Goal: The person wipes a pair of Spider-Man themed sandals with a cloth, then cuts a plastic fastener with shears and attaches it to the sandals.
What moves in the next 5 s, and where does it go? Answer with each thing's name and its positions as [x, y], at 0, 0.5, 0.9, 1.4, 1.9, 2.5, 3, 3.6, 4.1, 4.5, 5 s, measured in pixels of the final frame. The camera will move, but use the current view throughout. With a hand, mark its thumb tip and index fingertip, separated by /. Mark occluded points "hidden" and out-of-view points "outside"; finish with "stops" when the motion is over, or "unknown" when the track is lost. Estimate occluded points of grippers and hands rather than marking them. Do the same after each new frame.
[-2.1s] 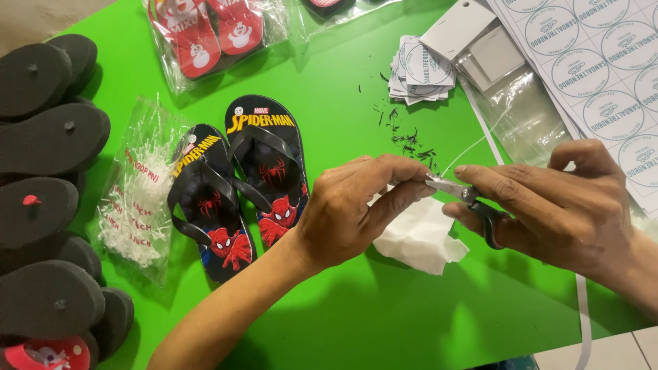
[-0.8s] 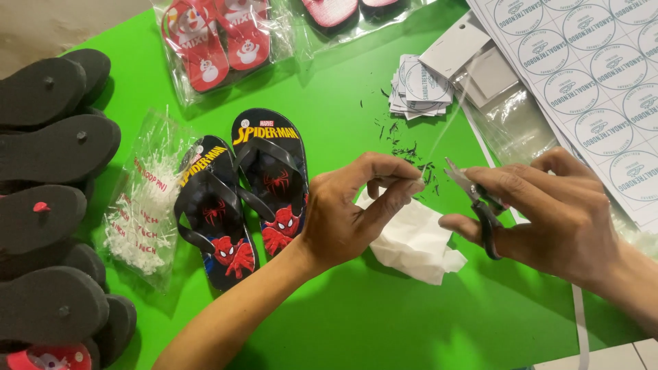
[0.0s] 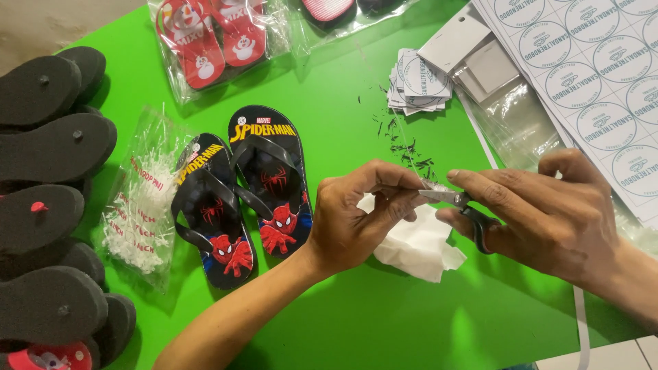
black and red handled scissors: [465, 202] [464, 204] [464, 201] [465, 203] [463, 199] [489, 165] [501, 162] [464, 182] stops
thin white plastic loop fastener: [409, 162] [413, 147] [383, 142] [357, 141] [404, 169] [409, 176] [324, 219] [276, 256] [265, 187] [264, 190] [263, 194]
black Spider-Man sandal (left foot): [212, 211] [212, 211] [212, 211] [212, 211] [212, 211] [212, 211] [212, 211] [212, 211] [208, 203] [218, 197] [216, 197]
left hand: [416, 195]/[418, 185] [419, 200]/[417, 186] [416, 191]/[415, 180] [415, 197]/[416, 187] [420, 192]/[416, 181] [403, 197]/[400, 193] [321, 224]/[307, 220] [267, 278]/[262, 272] [223, 229]/[215, 225] [229, 204]/[213, 182] [217, 201]/[209, 195]
right hand: [447, 209]/[454, 179] [450, 212]/[457, 180] [447, 208]/[454, 178] [453, 206]/[456, 176] [451, 217]/[459, 180] [484, 213]/[506, 149] [537, 206]/[535, 171] [294, 249]/[275, 244] [269, 180]/[297, 184] [258, 176]/[271, 171] [265, 174]/[268, 166]

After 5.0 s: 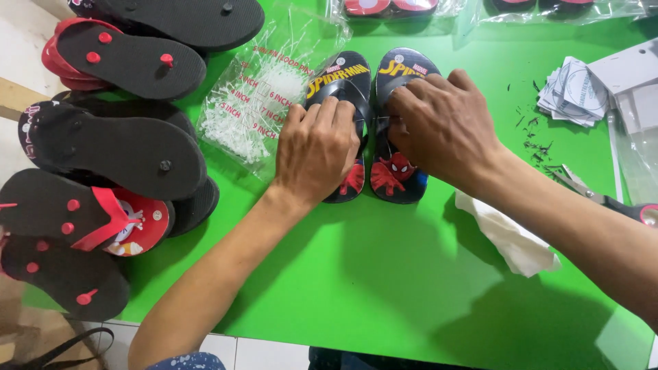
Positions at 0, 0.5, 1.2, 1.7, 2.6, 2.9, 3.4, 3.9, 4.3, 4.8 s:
thin white plastic loop fastener: [410, 134] [412, 136] [389, 139] [390, 143] stops
black Spider-Man sandal (left foot): [337, 123] [355, 135] [358, 143] stops
black Spider-Man sandal (right foot): [405, 125] [418, 133] [423, 139] [423, 139] [425, 142] stops
left hand: [350, 125]/[346, 116] [383, 132]/[370, 135] [388, 144]/[381, 137] [388, 144]/[382, 140] [387, 140]/[387, 140] [386, 141]/[387, 140] stops
right hand: [397, 120]/[405, 113] [421, 125]/[418, 114] [396, 140]/[401, 135] [397, 140]/[399, 139] [398, 145]/[402, 143] [400, 144]/[402, 143] [401, 147]/[401, 144] [410, 151]/[404, 143] stops

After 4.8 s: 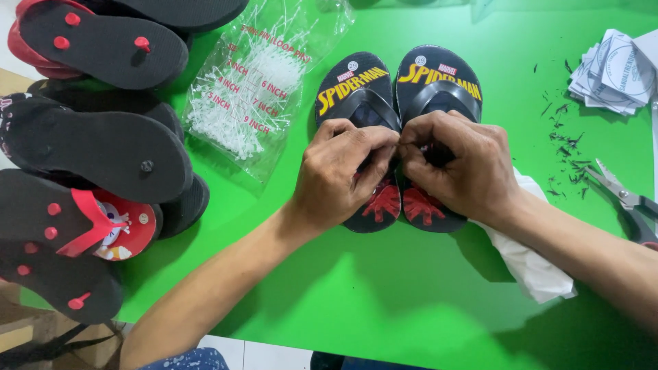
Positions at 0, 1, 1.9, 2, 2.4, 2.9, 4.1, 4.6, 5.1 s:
thin white plastic loop fastener: [399, 143] [397, 144] [394, 143] [395, 143] [395, 146] [396, 148] [392, 145] [404, 143] [385, 148]
left hand: [391, 146]/[395, 142] [390, 147]/[390, 144] [382, 145]/[385, 142] [381, 146]/[384, 143] [383, 149]/[385, 149] [385, 151]/[390, 149] [381, 145]/[388, 145] [382, 148]/[382, 148] [377, 155]/[374, 155]
right hand: [414, 151]/[407, 143] [408, 144]/[406, 140] [413, 147]/[407, 140] [411, 148]/[407, 141] [413, 149]/[406, 143] [410, 149]/[406, 148] [399, 146]/[400, 144] [394, 148]/[400, 134] [395, 139]/[384, 138]

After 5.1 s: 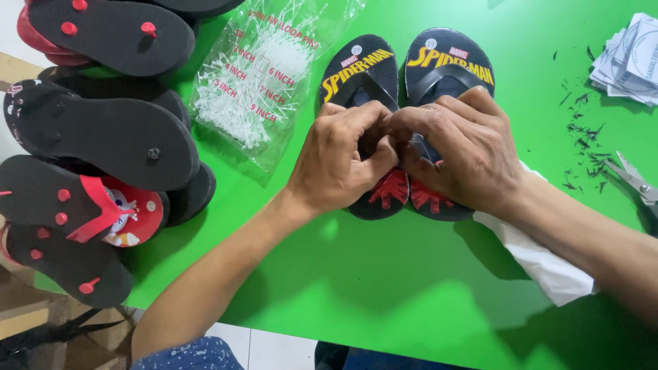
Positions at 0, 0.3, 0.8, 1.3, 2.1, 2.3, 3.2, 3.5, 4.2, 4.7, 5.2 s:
left hand: [388, 143]/[385, 144] [390, 154]/[385, 149] [390, 136]/[392, 135] [390, 135]/[391, 139] [392, 138]/[395, 137] [394, 137]/[396, 135] [400, 139]/[404, 135] stops
right hand: [407, 128]/[396, 126] [388, 145]/[389, 126] [410, 130]/[414, 130] [411, 127]/[417, 130] [407, 132]/[413, 130] [413, 129]/[417, 133] [424, 134]/[416, 139] stops

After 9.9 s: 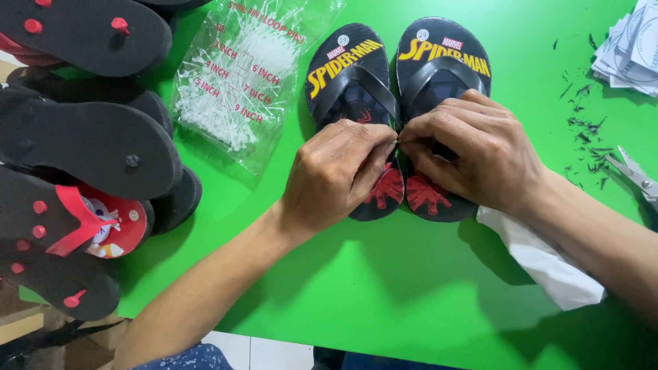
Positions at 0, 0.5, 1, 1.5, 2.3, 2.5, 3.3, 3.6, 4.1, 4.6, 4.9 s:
right hand: [402, 141]/[406, 138] [402, 138]/[405, 136] [409, 132]/[408, 136] [409, 135]/[406, 134] [407, 134]/[408, 132] [407, 132]/[407, 131] [400, 135]/[402, 132] [405, 133]/[406, 128] [401, 138]/[404, 137] [401, 135]/[404, 133] [413, 133]/[409, 129]

